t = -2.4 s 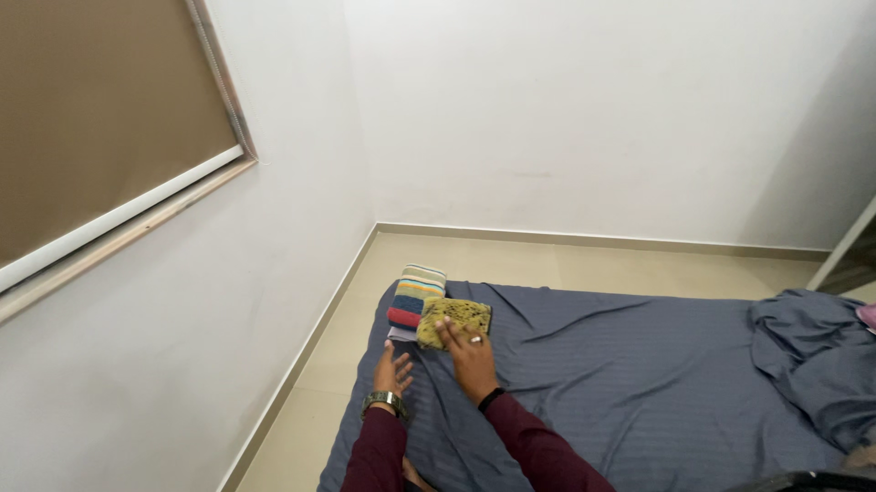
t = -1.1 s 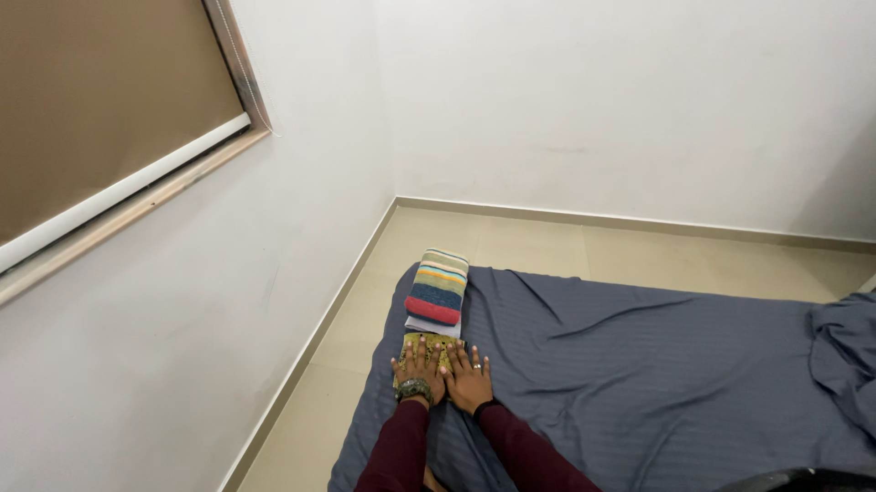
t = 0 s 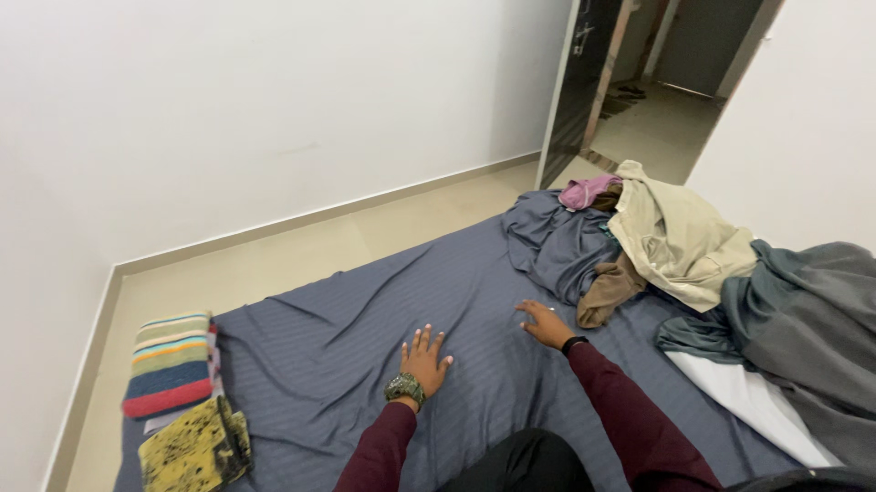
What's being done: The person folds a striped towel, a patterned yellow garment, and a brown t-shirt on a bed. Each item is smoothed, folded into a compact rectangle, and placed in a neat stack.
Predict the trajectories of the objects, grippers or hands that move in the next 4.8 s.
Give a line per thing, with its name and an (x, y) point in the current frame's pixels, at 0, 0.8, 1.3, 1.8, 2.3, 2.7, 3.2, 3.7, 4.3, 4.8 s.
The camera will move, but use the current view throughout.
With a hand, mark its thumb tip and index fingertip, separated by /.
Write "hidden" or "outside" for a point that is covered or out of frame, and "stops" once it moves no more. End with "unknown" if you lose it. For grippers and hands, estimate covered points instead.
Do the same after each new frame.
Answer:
brown t-shirt: (610, 288) (609, 274) (506, 327) (401, 375) (383, 370) (389, 374) (382, 258) (363, 268) (378, 362) (378, 364)
left hand: (450, 358)/(441, 333) (487, 369)/(480, 339) (428, 308)/(430, 306) (307, 306)/(318, 297) (287, 312)/(293, 305) (285, 339)/(280, 332) (228, 192)/(227, 196) (267, 319)/(262, 310) (304, 436)/(285, 414) (286, 444)/(286, 407)
right hand: (517, 325)/(511, 304) (578, 285)/(572, 277) (454, 306)/(449, 290) (430, 345)/(432, 339) (398, 344)/(392, 346) (429, 338)/(429, 329) (484, 140)/(475, 130) (490, 227)/(475, 216) (490, 345)/(501, 323) (501, 333)/(516, 314)

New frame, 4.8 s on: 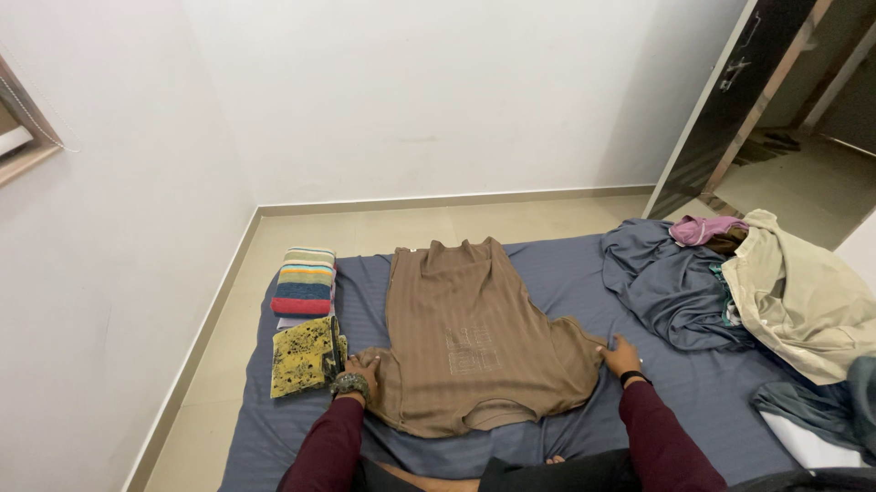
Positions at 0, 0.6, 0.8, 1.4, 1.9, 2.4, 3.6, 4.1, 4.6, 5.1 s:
brown t-shirt: (465, 339) (478, 349) (477, 349) (475, 342) (472, 299) (498, 256) (466, 355) stops
left hand: (375, 384)/(379, 354) (368, 385)/(378, 357) (378, 388)/(377, 362) (389, 426)/(406, 391) (385, 309)/(390, 298) (341, 186)/(348, 190) (382, 394)/(373, 395) (429, 387)/(427, 358) (387, 362)/(375, 349) (360, 381)/(353, 378)
right hand: (589, 344)/(609, 330) (645, 378)/(656, 374) (648, 363)/(671, 375) (577, 380)/(572, 359) (614, 315)/(602, 307) (696, 222)/(687, 216) (581, 376)/(581, 381) (578, 364)/(588, 364) (604, 378)/(621, 389) (605, 382)/(616, 395)

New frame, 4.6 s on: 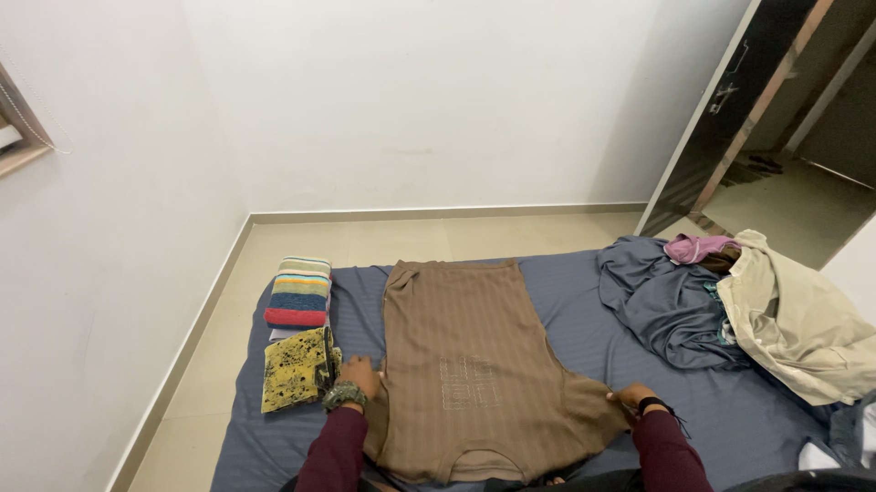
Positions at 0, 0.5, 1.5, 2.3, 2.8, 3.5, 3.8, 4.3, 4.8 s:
brown t-shirt: (468, 369) (464, 368) (459, 366) (455, 354) (452, 343) (459, 364) stops
left hand: (380, 376)/(368, 362) (352, 395)/(345, 392) (393, 289)/(389, 291) (387, 258)/(387, 260) (384, 243)/(367, 231) (424, 282)/(411, 264) (406, 330)/(394, 313) (448, 368)/(439, 341) (400, 365)/(386, 355)
right hand: (602, 396)/(619, 408) (602, 399)/(614, 412) (527, 294)/(528, 292) (505, 259)/(505, 263) (504, 247)/(513, 234) (472, 289)/(484, 272) (495, 324)/(506, 306) (493, 367)/(503, 342) (523, 380)/(538, 360)

